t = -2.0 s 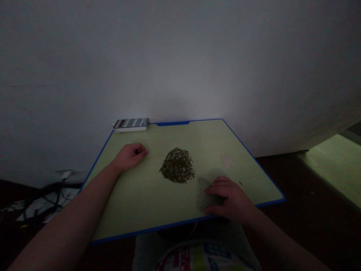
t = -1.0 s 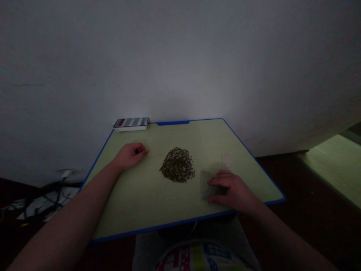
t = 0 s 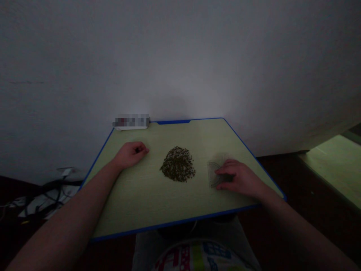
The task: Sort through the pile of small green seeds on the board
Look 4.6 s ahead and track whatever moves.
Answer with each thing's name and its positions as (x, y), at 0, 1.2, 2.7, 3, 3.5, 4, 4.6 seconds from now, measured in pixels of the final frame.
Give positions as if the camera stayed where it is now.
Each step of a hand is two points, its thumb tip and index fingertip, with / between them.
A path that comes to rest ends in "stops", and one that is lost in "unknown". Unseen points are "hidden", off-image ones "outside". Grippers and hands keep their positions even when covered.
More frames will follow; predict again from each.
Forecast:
clear plastic protractor: (214, 175) (210, 187) (208, 188) (209, 182) (212, 171) (205, 153) (202, 161)
right hand: (217, 188)/(213, 175) (217, 203)/(210, 187) (216, 204)/(207, 191) (215, 189)/(214, 182) (215, 168)/(205, 162) (210, 151)/(199, 148) (205, 158)/(198, 155)

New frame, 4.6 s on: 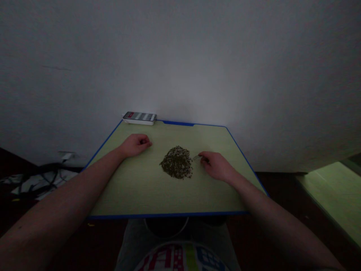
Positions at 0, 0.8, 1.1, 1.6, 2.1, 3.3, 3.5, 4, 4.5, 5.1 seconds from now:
clear plastic protractor: (200, 163) (213, 148) (212, 154) (210, 160) (212, 150) (206, 176) (206, 180) (245, 182) (222, 182) (198, 188)
right hand: (204, 161)/(197, 157) (214, 148)/(211, 143) (214, 154)/(210, 151) (214, 157)/(208, 152) (216, 151)/(211, 145) (207, 174)/(199, 172) (211, 178)/(203, 175) (247, 180)/(244, 173) (225, 182)/(220, 175) (204, 186)/(197, 178)

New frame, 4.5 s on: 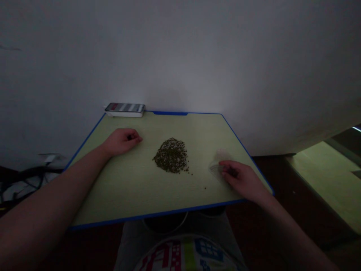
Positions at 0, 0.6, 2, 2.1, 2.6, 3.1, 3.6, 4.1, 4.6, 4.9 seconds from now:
clear plastic protractor: (220, 172) (195, 181) (189, 189) (189, 183) (175, 195) (168, 206) (195, 183) (197, 171) (198, 177) (194, 179)
right hand: (223, 172)/(218, 165) (202, 178)/(194, 171) (193, 187)/(191, 179) (193, 182)/(188, 174) (182, 196)/(174, 187) (178, 205)/(165, 198) (201, 182)/(195, 175) (202, 169)/(198, 162) (203, 175)/(198, 168) (200, 178)/(195, 171)

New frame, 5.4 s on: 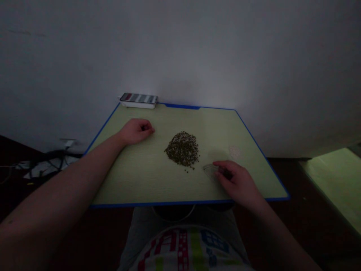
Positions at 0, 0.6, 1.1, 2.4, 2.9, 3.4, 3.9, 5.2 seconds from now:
clear plastic protractor: (212, 172) (210, 172) (202, 169) (202, 169) (200, 168) (195, 171) (186, 185) (177, 195)
right hand: (217, 173)/(213, 165) (216, 173)/(212, 165) (208, 169)/(203, 161) (207, 167)/(201, 160) (205, 167)/(198, 160) (199, 168)/(191, 161) (193, 182)/(187, 176) (186, 193)/(175, 185)

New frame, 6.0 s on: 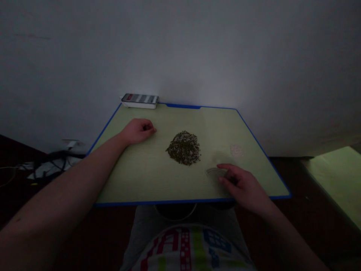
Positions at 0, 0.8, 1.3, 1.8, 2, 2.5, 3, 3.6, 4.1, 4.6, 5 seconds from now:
clear plastic protractor: (215, 177) (209, 171) (215, 172) (220, 166) (226, 160) (218, 166) (227, 155) (216, 165) (213, 167) (211, 168) (211, 170)
right hand: (220, 178)/(216, 168) (212, 171)/(207, 166) (217, 173)/(213, 168) (222, 167)/(217, 162) (230, 159)/(225, 156) (222, 167)/(215, 160) (228, 155)/(224, 147) (219, 164)/(212, 155) (215, 164)/(208, 155) (215, 168)/(207, 159) (216, 171)/(207, 162)

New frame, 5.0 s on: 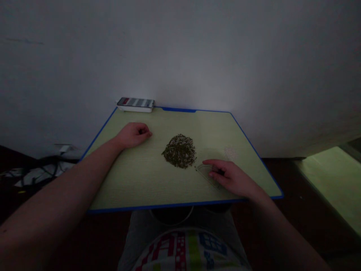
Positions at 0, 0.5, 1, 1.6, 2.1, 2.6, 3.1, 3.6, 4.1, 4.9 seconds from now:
clear plastic protractor: (206, 173) (207, 170) (203, 169) (208, 169) (208, 168) (208, 167) (213, 160) (228, 157) (211, 160) (211, 163)
right hand: (211, 174)/(202, 164) (211, 171)/(204, 161) (206, 169)/(199, 160) (211, 169)/(205, 160) (210, 165)/(205, 156) (210, 164)/(205, 155) (214, 159)/(211, 150) (229, 155)/(228, 148) (212, 159)/(207, 150) (212, 160)/(207, 152)

